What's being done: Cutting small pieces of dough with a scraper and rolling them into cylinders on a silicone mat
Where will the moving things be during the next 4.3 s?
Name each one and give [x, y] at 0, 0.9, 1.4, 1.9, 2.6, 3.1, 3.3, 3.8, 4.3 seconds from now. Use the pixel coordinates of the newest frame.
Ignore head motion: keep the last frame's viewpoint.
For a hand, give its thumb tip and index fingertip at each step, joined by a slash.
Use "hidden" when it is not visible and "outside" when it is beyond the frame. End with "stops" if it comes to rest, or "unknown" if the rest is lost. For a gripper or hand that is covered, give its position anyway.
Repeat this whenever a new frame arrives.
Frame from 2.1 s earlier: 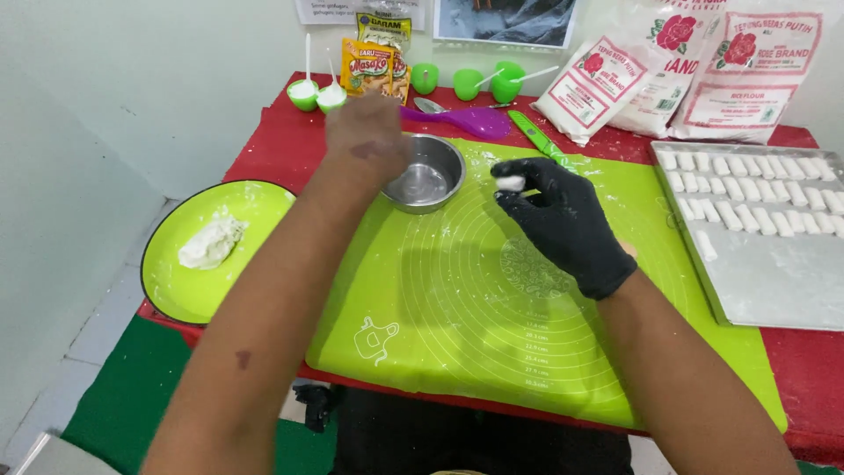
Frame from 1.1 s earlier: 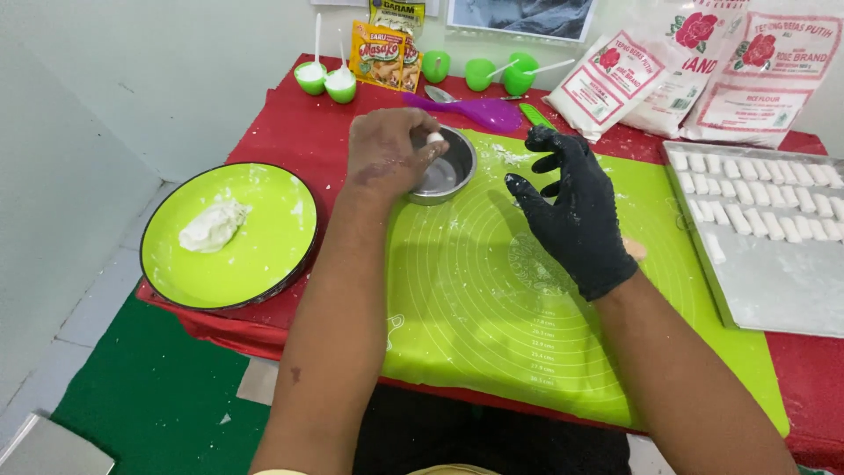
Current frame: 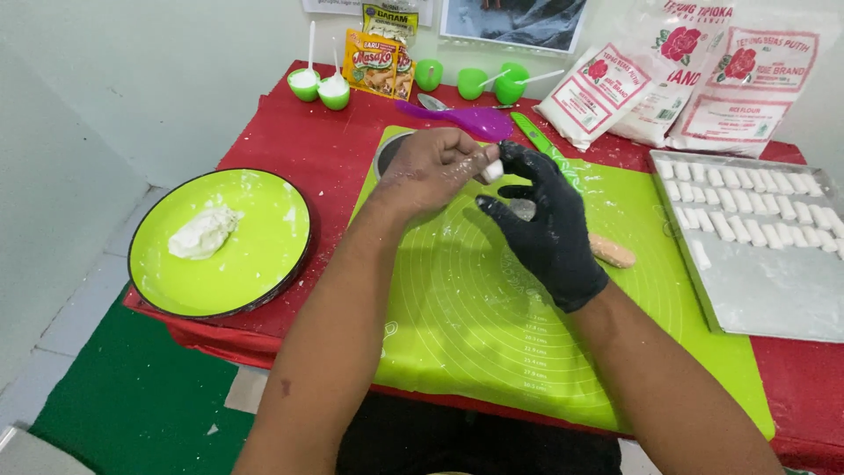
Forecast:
small steel bowl: [393, 154] [393, 154] [428, 169] [406, 158] [394, 156] stops
small white dough piece: [492, 170] hidden hidden hidden [554, 167] [537, 203] [530, 216] [515, 247] [520, 255]
left hand: [493, 151]/[483, 162] [457, 111]/[458, 104] [394, 137]/[386, 118] [369, 156]/[368, 142] [486, 126]/[512, 106] [492, 131]/[516, 118] [489, 135]/[505, 115] [486, 129]/[499, 109] [486, 128]/[499, 112]
right hand: [475, 198]/[502, 150] [549, 151]/[516, 183] [485, 195]/[486, 194] [488, 198]/[486, 199] [540, 167]/[525, 155] [537, 166]/[521, 165] [540, 172]/[530, 192] [518, 270]/[502, 233] [523, 266]/[515, 228]

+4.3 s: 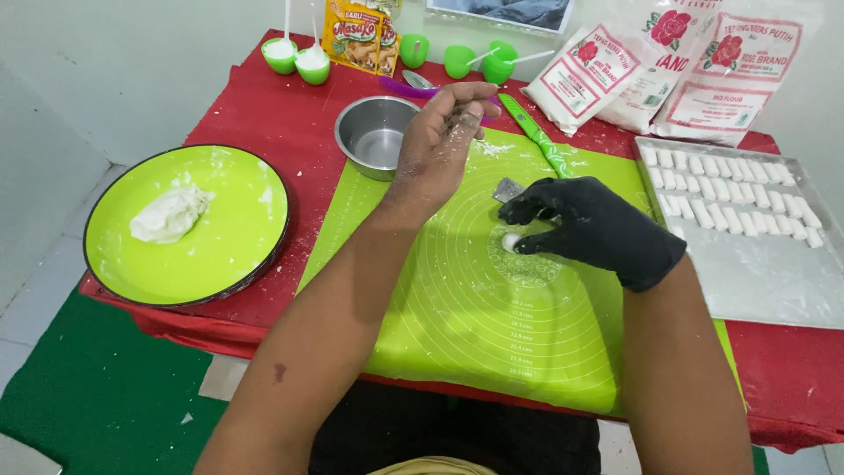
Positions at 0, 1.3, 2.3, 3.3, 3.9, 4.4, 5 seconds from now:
small white dough piece: [512, 241] [512, 243] hidden [539, 256] hidden hidden hidden
metal scraper with wooden handle: [510, 193] [572, 142] [592, 165] stops
left hand: [479, 106]/[493, 90] [486, 109]/[497, 96] [453, 280]/[446, 233] [450, 280]/[444, 234] [449, 278]/[444, 236] [451, 281]/[444, 241] [450, 281]/[445, 245]
right hand: [513, 252]/[506, 214] [588, 149]/[587, 133] [491, 306]/[486, 236] [567, 317]/[544, 265] [465, 158]/[456, 127] [522, 306]/[503, 237] [487, 265]/[484, 204]

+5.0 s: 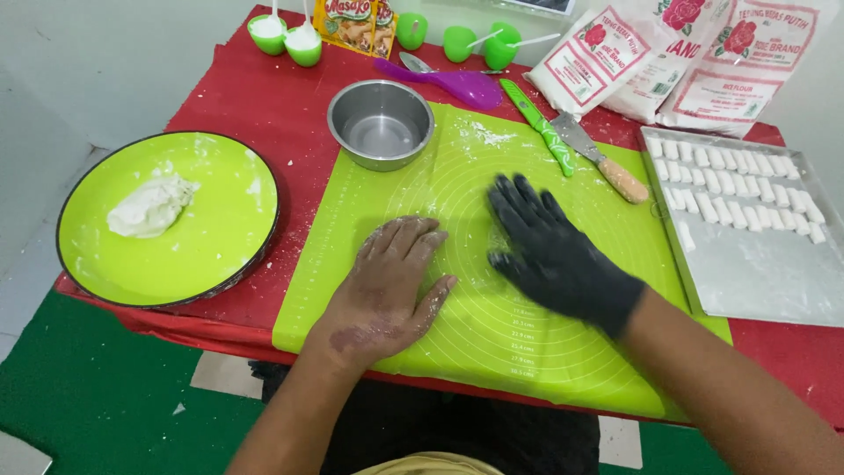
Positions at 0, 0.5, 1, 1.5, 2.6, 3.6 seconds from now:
small white dough piece: hidden [500, 200] [543, 254] hidden [528, 259] hidden
right hand: [489, 261]/[486, 198] [483, 137]/[473, 96] [584, 310]/[550, 252] [449, 177]/[447, 132] [511, 290]/[507, 215] [518, 321]/[503, 246]

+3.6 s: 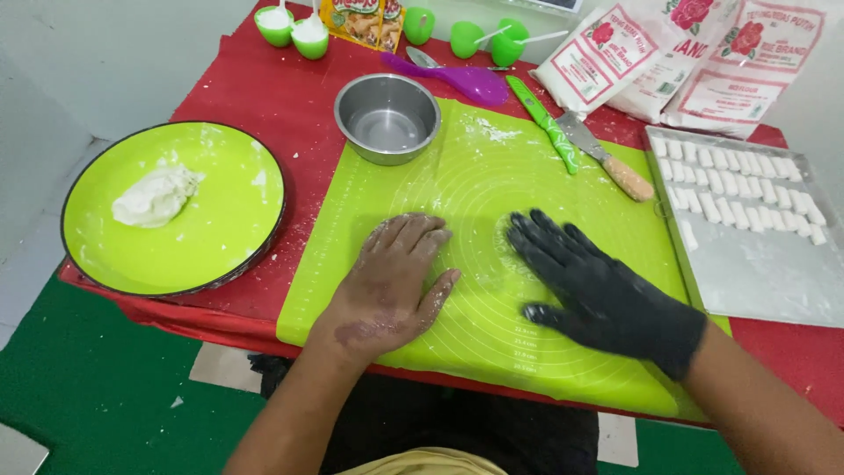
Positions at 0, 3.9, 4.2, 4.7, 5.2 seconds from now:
right hand: [522, 318]/[508, 243] [514, 253]/[499, 214] [517, 254]/[500, 215] [517, 254]/[499, 218] [530, 246]/[507, 217]

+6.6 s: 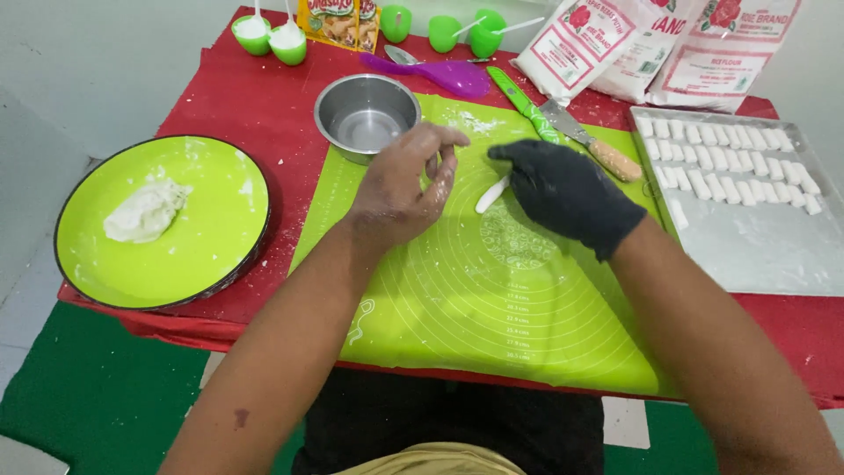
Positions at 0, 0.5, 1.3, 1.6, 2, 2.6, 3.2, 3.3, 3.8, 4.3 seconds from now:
small white dough piece: [492, 195] [499, 193] [493, 199] [496, 202] [494, 213] [539, 194] hidden hidden hidden hidden
left hand: [445, 159]/[467, 144] [472, 211]/[474, 194] [464, 190]/[480, 179] [462, 189]/[476, 181] [462, 200]/[475, 169] [460, 181]/[479, 158] [462, 183]/[469, 176] [461, 182]/[470, 165] [449, 177]/[438, 129] [465, 191]/[470, 165]
right hand: [505, 174]/[488, 149] [513, 197]/[509, 175] [483, 221]/[487, 178] [493, 216]/[489, 191] [487, 226]/[474, 198] [528, 157]/[530, 182] [526, 154]/[521, 178] [537, 143]/[541, 189] [514, 172]/[506, 180] [507, 174]/[496, 184]

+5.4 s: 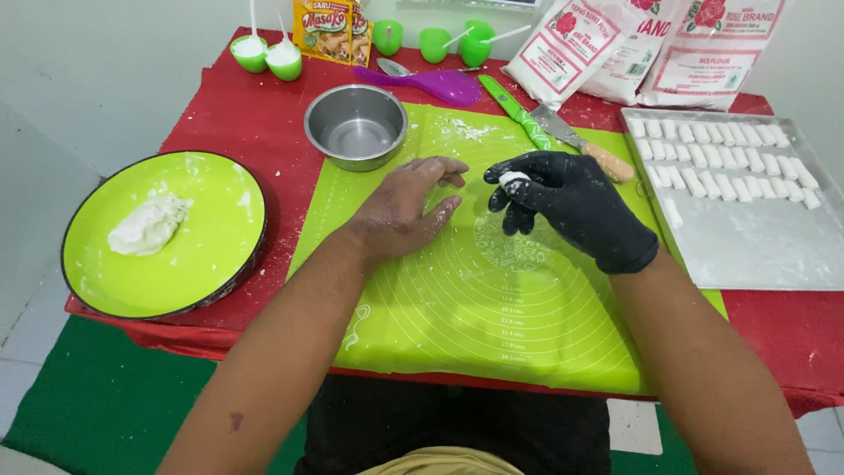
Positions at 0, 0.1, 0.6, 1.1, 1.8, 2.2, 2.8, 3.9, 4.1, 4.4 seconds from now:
small white dough piece: [513, 178] [516, 181] hidden hidden [508, 206] [499, 213] [493, 224] hidden hidden [484, 214]
left hand: [455, 197]/[463, 180] [454, 197]/[463, 180] [453, 199]/[462, 180] [454, 200]/[460, 182] [452, 197]/[459, 180] [452, 199]/[458, 182] [448, 199]/[459, 183] [362, 277]/[360, 225] stops
right hand: [502, 186]/[493, 177] [511, 177]/[500, 175] [553, 143]/[566, 177] [549, 142]/[517, 160] [514, 208]/[494, 182] [502, 227]/[485, 193] [483, 240]/[471, 201] [485, 282]/[477, 213] [436, 210]/[435, 157] [449, 153]/[448, 93]

